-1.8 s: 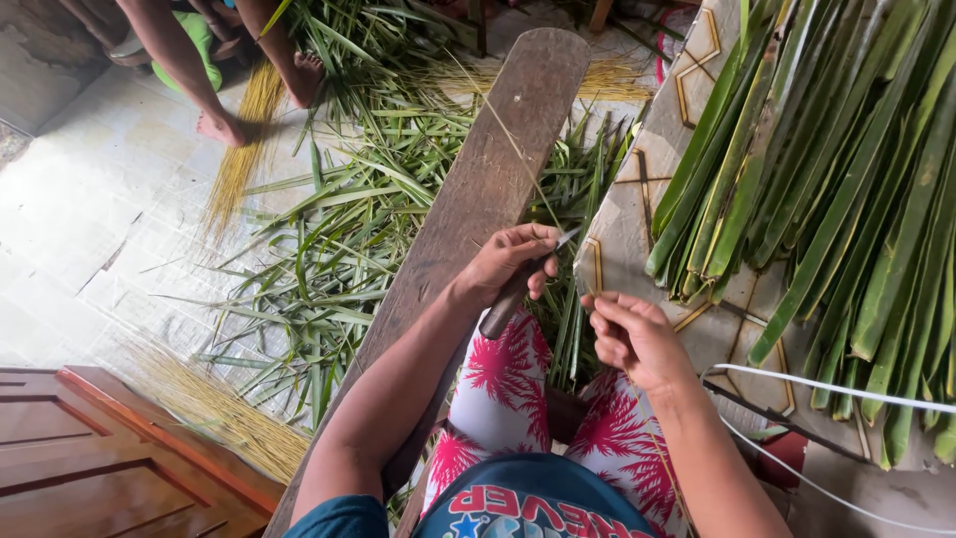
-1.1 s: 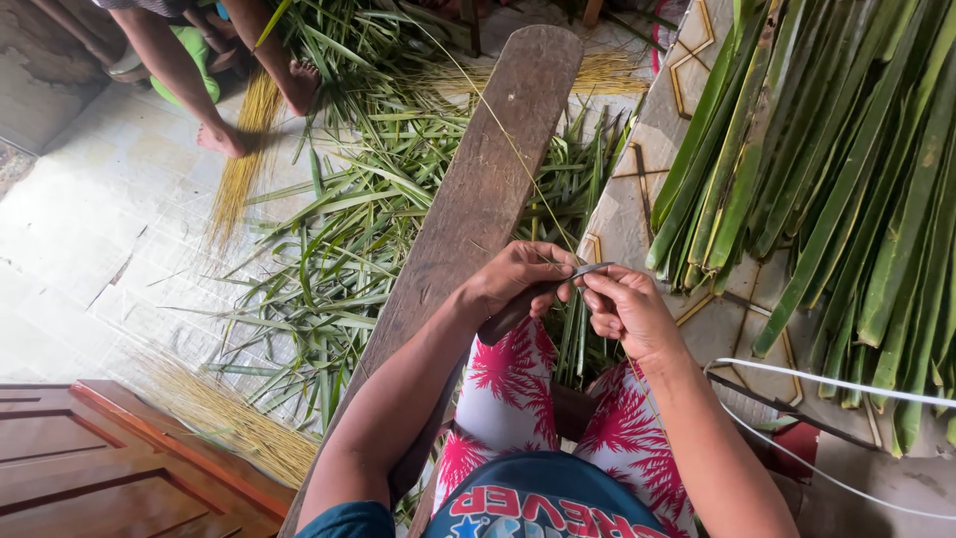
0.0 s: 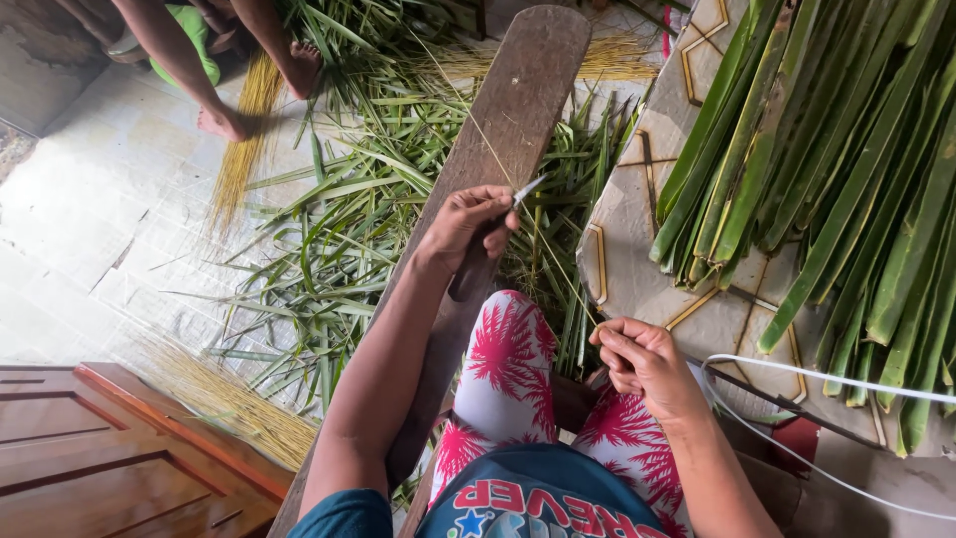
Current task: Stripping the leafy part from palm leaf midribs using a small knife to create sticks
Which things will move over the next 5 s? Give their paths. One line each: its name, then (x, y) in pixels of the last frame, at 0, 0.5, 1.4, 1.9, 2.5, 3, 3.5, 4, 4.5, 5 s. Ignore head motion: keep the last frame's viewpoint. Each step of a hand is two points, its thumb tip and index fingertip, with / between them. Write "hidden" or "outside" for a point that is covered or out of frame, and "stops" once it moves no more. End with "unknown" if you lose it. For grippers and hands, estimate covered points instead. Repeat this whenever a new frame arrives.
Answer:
small knife with wooden handle: (488, 238) (494, 244) (516, 269) (476, 222) (531, 290) (495, 245) (536, 293) (477, 225) (536, 294) (536, 283)
thin palm leaf midrib: (521, 209) (545, 204) (550, 204) (520, 212) (562, 195) (539, 206) (560, 198) (519, 203) (562, 198) (560, 193)
left hand: (506, 199)/(509, 193) (508, 200)/(522, 185) (547, 236)/(557, 230) (479, 177)/(486, 165) (562, 266)/(574, 259) (510, 195)/(521, 181) (568, 269)/(580, 264) (486, 181)/(495, 168) (567, 268)/(579, 259) (570, 257)/(577, 254)
right hand: (604, 333)/(593, 336) (614, 324)/(601, 327) (604, 307)/(590, 312) (607, 332)/(595, 338) (605, 287)/(587, 290) (598, 306)/(585, 311) (600, 287)/(588, 288) (601, 314)/(590, 316) (601, 273)/(590, 275) (599, 270)/(588, 273)

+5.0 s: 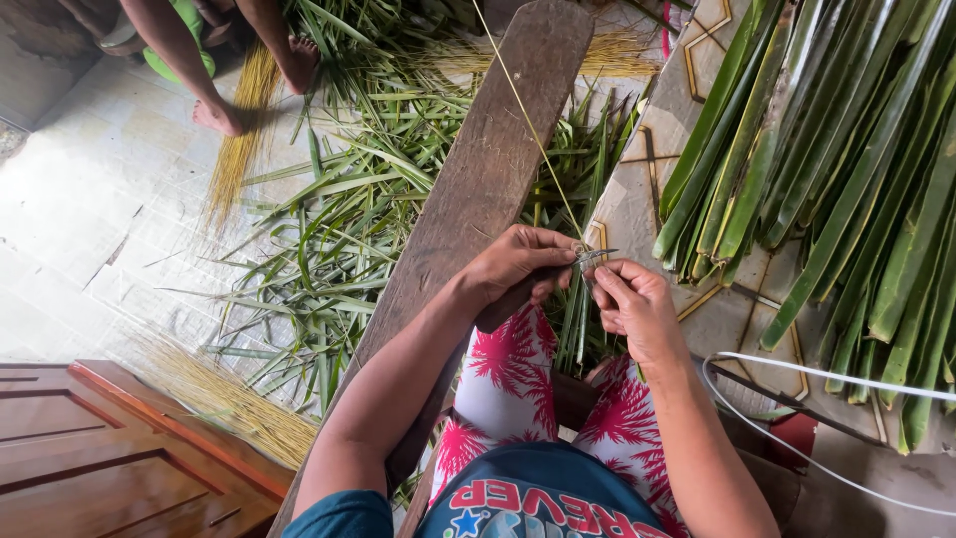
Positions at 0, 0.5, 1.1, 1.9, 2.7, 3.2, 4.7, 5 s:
small knife with wooden handle: (536, 281) (519, 264) (477, 230) (524, 276) (515, 260) (525, 272) (488, 236) (533, 285)
thin palm leaf midrib: (560, 191) (545, 189) (510, 189) (559, 182) (540, 187) (542, 187) (536, 185) (544, 188)
left hand: (570, 255)/(577, 252) (544, 226)/(552, 219) (491, 188)/(499, 178) (550, 241)/(564, 230) (542, 223)/(551, 215) (553, 236)/(559, 232) (503, 191)/(511, 181) (563, 256)/(572, 250)

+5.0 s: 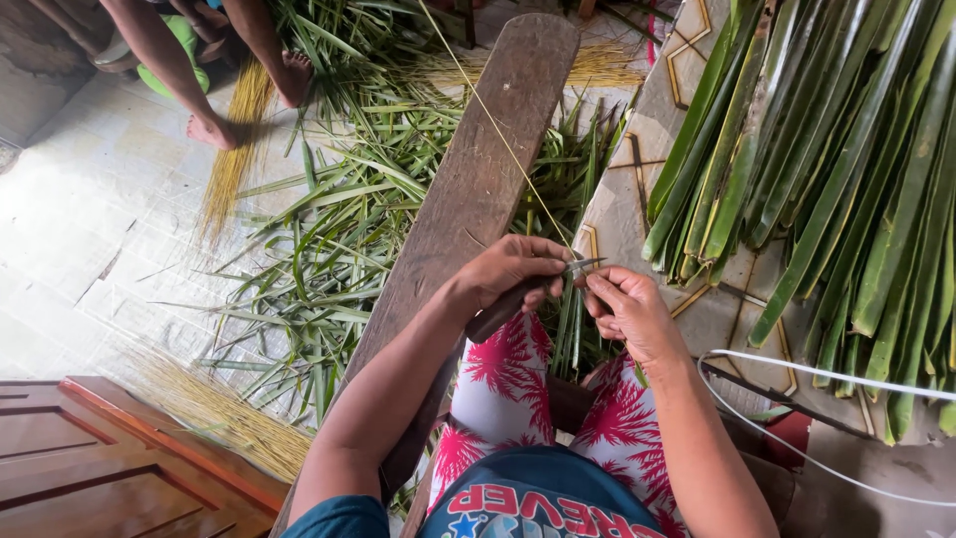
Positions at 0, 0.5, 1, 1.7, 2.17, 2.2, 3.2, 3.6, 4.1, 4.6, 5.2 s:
small knife with wooden handle: (527, 290) (492, 242) (531, 286) (517, 280) (542, 303) (541, 303) (513, 277) (540, 304) (514, 258) (537, 294) (532, 288)
left hand: (557, 261)/(565, 255) (497, 198)/(503, 184) (558, 256)/(566, 250) (548, 240)/(557, 234) (577, 282)/(586, 276) (577, 281)/(586, 276) (542, 239)/(556, 231) (574, 278)/(581, 275) (531, 219)/(536, 214) (568, 261)/(573, 256) (561, 253)/(568, 250)
right hand: (590, 275)/(582, 281) (587, 281)/(578, 288) (593, 273)/(583, 282) (600, 289)/(590, 291) (604, 286)/(594, 290) (604, 286)/(594, 290) (604, 288)/(593, 295) (602, 288)/(592, 294) (592, 293)/(584, 299) (598, 279)/(583, 283) (597, 287)/(581, 281)

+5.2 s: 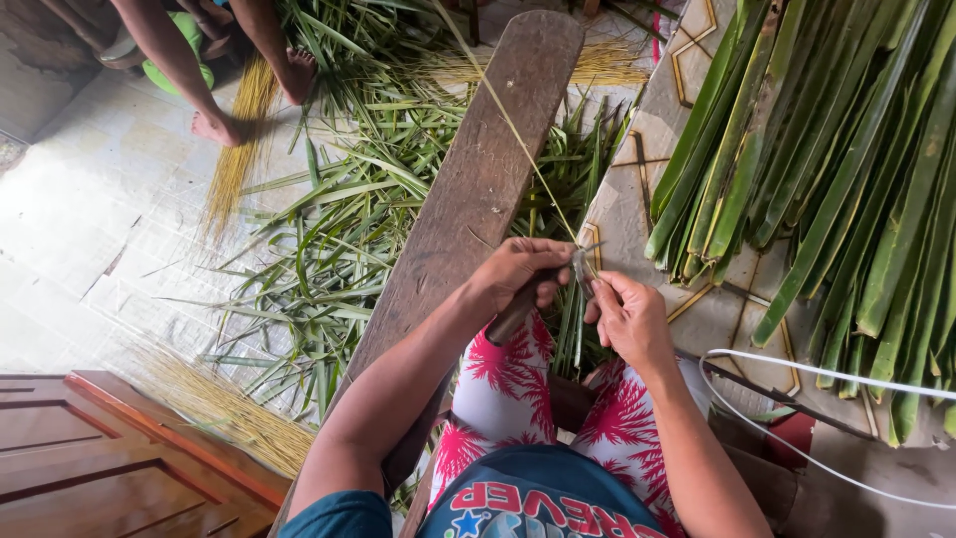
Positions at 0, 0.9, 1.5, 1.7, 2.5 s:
left hand: (562, 253)/(569, 250) (546, 239)/(554, 233) (561, 267)/(570, 259) (557, 258)/(566, 250) (567, 269)/(579, 259)

